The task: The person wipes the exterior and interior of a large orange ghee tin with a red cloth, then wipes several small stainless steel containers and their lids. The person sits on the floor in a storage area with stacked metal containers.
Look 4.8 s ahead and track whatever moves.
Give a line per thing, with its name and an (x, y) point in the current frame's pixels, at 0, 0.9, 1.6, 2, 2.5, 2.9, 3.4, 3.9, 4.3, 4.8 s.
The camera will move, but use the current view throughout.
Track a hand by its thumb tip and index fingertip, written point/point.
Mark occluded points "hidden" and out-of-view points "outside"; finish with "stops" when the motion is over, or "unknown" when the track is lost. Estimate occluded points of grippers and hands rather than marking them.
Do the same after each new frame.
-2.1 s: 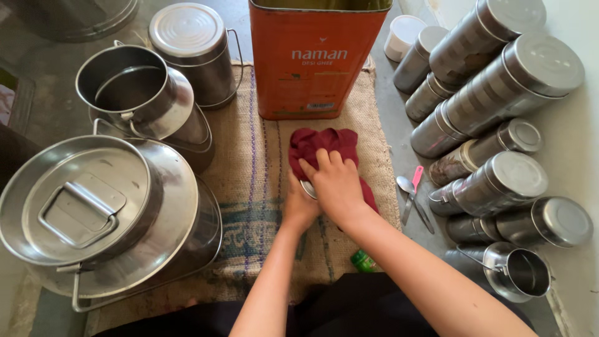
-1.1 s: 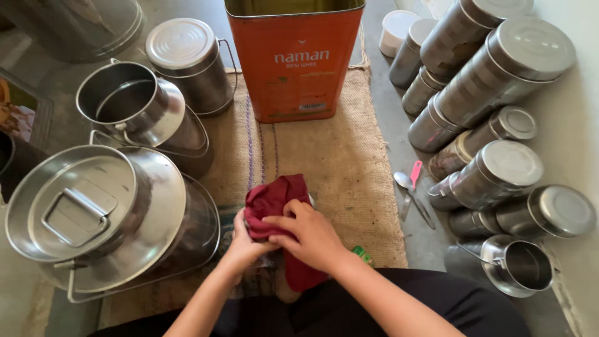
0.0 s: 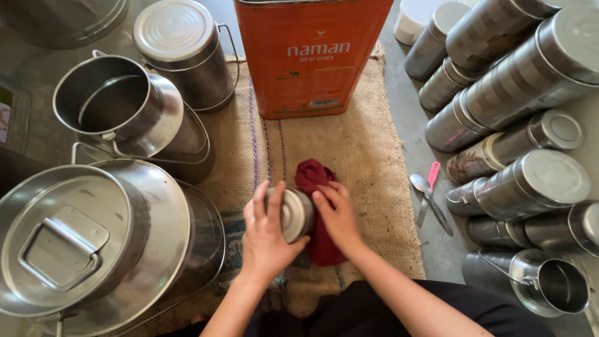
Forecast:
dark red cloth: (320, 211) (324, 215) (131, 224) (183, 206) (267, 202) (384, 217) (400, 219) (253, 226) (344, 164) (342, 187)
lidded steel canister: (290, 215) (292, 227) outside outside outside outside (290, 242) (261, 235) (287, 222) (285, 238)
large lidded steel milk can: (103, 251) (103, 251) (103, 251) (127, 246) (210, 230) (305, 224) (303, 324) stops
left hand: (304, 243)/(282, 182) (307, 257)/(292, 193) outside outside unknown
right hand: (316, 195)/(317, 187) (328, 208)/(327, 192) (57, 190)/(75, 140) (146, 206)/(165, 162) (246, 188)/(263, 158) (372, 202)/(373, 171) (411, 203)/(414, 135) (223, 236)/(251, 177) (299, 125)/(322, 119) (301, 132)/(323, 128)

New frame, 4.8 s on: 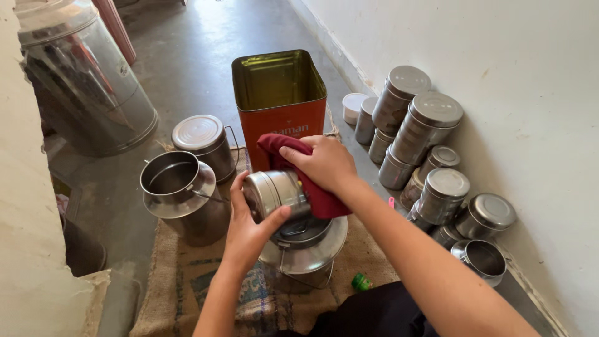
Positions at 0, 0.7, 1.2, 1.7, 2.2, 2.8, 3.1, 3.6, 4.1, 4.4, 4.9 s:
dark red cloth: (304, 176) (301, 176) (274, 168) (271, 173) (254, 163) (301, 157) (299, 166) (245, 168) (302, 160) (315, 164) (316, 150)
lidded steel canister: (281, 195) (283, 196) (268, 202) (268, 193) (270, 195) (278, 190) (276, 190) (268, 191) (278, 191) (285, 182) (294, 178)
left hand: (288, 210)/(249, 172) (269, 192)/(257, 165) (252, 183)/(245, 164) (264, 199)/(237, 164) (251, 183)/(243, 165) (256, 187)/(239, 162) (256, 186)/(239, 161) (251, 187)/(237, 167) (260, 198)/(236, 165) (275, 167)/(249, 143) (309, 159)/(305, 136)
right hand: (282, 151)/(292, 154) (289, 147)/(297, 154) (270, 186)/(283, 168) (248, 146)/(260, 152) (249, 183)/(259, 164) (296, 142)/(298, 156) (297, 188)/(308, 168) (232, 167)/(246, 160) (295, 135)/(292, 148) (326, 152)/(319, 161) (330, 127)/(310, 131)

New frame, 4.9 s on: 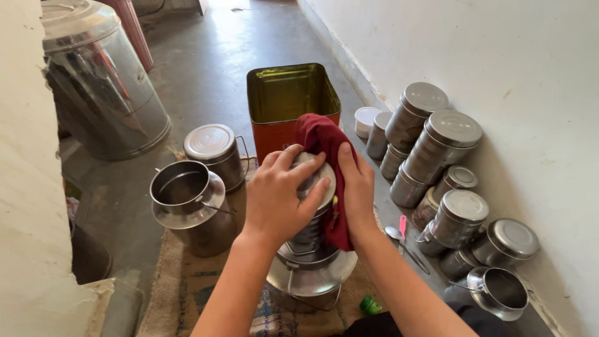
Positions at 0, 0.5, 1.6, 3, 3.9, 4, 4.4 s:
dark red cloth: (332, 168) (297, 168) (344, 168) (303, 154) (316, 142) (334, 145) (409, 142)
lidded steel canister: (309, 198) (302, 198) (324, 195) (325, 196) (331, 198) (327, 196) (328, 201)
left hand: (325, 179)/(322, 154) (326, 221)/(283, 168) (341, 227)/(296, 173) (340, 228)/(291, 175) (342, 232)/(298, 181) (342, 233)/(297, 181) (334, 219)/(281, 166)
right hand: (348, 145)/(326, 148) (276, 153)/(279, 143) (341, 147)/(338, 140) (317, 154)/(311, 135) (325, 144)/(328, 127) (340, 146)/(340, 134) (442, 96)/(401, 105)

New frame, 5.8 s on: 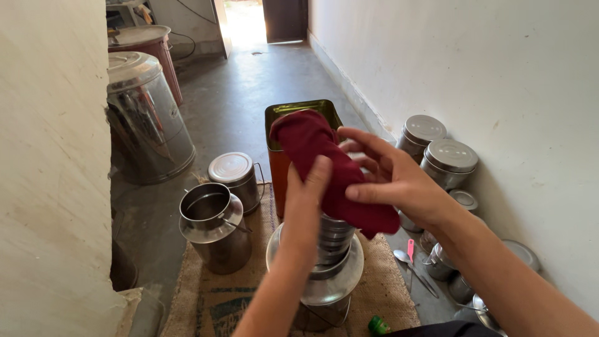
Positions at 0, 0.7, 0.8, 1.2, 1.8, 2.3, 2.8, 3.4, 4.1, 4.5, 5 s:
dark red cloth: (329, 173) (327, 197) (322, 200) (289, 182) (325, 208) (322, 188) (342, 218) (308, 170) (321, 201) (345, 200) (350, 206)
lidded steel canister: (331, 229) (325, 221) (323, 223) (328, 226) (325, 224) (334, 224) (305, 222) (309, 222) (303, 216) (315, 216) (319, 212)
left hand: (321, 161)/(323, 151) (344, 250)/(304, 189) (339, 248)/(308, 198) (343, 245)/(310, 204) (344, 249)/(313, 204) (343, 250)/(308, 203) (312, 226)/(294, 200) (309, 212)/(292, 187) (311, 214)/(277, 182) (323, 228)/(279, 186) (334, 231)/(293, 179)
right hand: (349, 196)/(342, 132) (338, 211)/(317, 179) (318, 234)/(312, 190) (285, 200)/(288, 178) (326, 231)/(318, 203) (302, 183)/(302, 175) (345, 205)/(343, 191) (298, 180)/(304, 159) (316, 222)/(316, 199) (345, 184)/(344, 172) (350, 194)/(351, 181)

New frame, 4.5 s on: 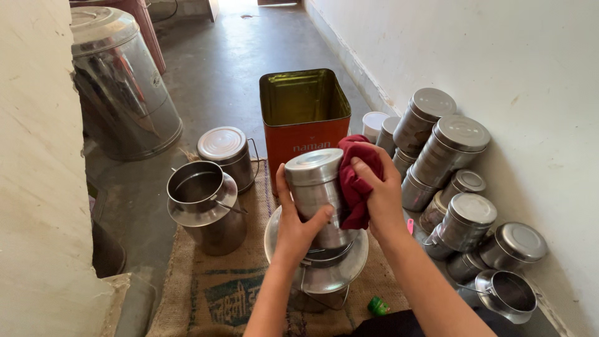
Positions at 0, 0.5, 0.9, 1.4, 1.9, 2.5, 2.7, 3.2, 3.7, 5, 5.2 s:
dark red cloth: (356, 180) (360, 186) (366, 192) (369, 190) (367, 191) (341, 180) (332, 183) (369, 181) (370, 211) (310, 192) (314, 183)
lidded steel canister: (320, 197) (325, 193) (326, 195) (328, 195) (326, 195) (316, 191) (312, 196) (334, 201) (323, 201) (307, 227) (312, 224)
left hand: (331, 211)/(279, 164) (344, 214)/(296, 156) (342, 214)/(300, 161) (339, 217)/(298, 164) (339, 218)/(296, 165) (332, 209)/(295, 169) (335, 209)/(299, 171) (346, 231)/(301, 171) (292, 204)/(284, 172) (319, 256)/(281, 181) (319, 256)/(279, 181)
right hand: (355, 161)/(354, 148) (361, 172)/(362, 158) (360, 171)/(361, 159) (356, 169)/(353, 157) (357, 171)/(356, 159) (325, 207)/(333, 181) (319, 214)/(324, 188) (354, 170)/(351, 157) (361, 213)/(367, 196) (288, 198)/(302, 186) (292, 183)/(305, 170)

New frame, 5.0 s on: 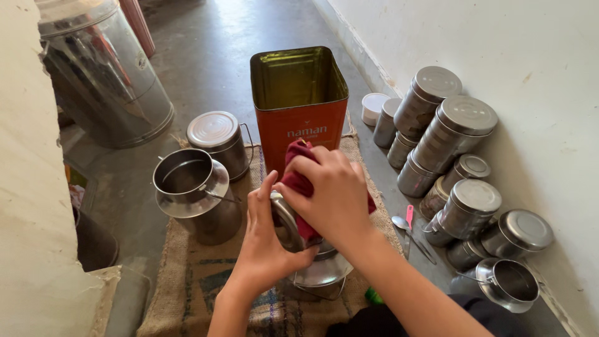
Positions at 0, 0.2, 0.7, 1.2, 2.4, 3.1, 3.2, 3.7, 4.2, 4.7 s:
dark red cloth: (304, 183) (309, 173) (332, 174) (318, 210) (341, 200) (316, 186) (325, 181) (356, 214) (310, 198) (336, 182)
lidded steel canister: (301, 220) (307, 217) (303, 207) (308, 200) (306, 211) (306, 219) (306, 214) (308, 205) (304, 220) (315, 218)
left hand: (314, 251)/(273, 171) (314, 251)/(271, 171) (325, 235)/(253, 188) (320, 236)/(264, 186) (324, 244)/(263, 190) (317, 252)/(267, 188) (320, 251)/(267, 187) (316, 229)/(265, 187) (322, 249)/(276, 189) (324, 255)/(281, 194)
right hand: (281, 189)/(296, 176) (285, 173)/(300, 159) (311, 167)/(326, 158) (295, 239)/(305, 217) (318, 204)/(332, 199) (279, 172)/(292, 161) (291, 166)/(305, 157) (341, 212)/(351, 202) (283, 194)/(294, 185) (309, 162)/(319, 158)

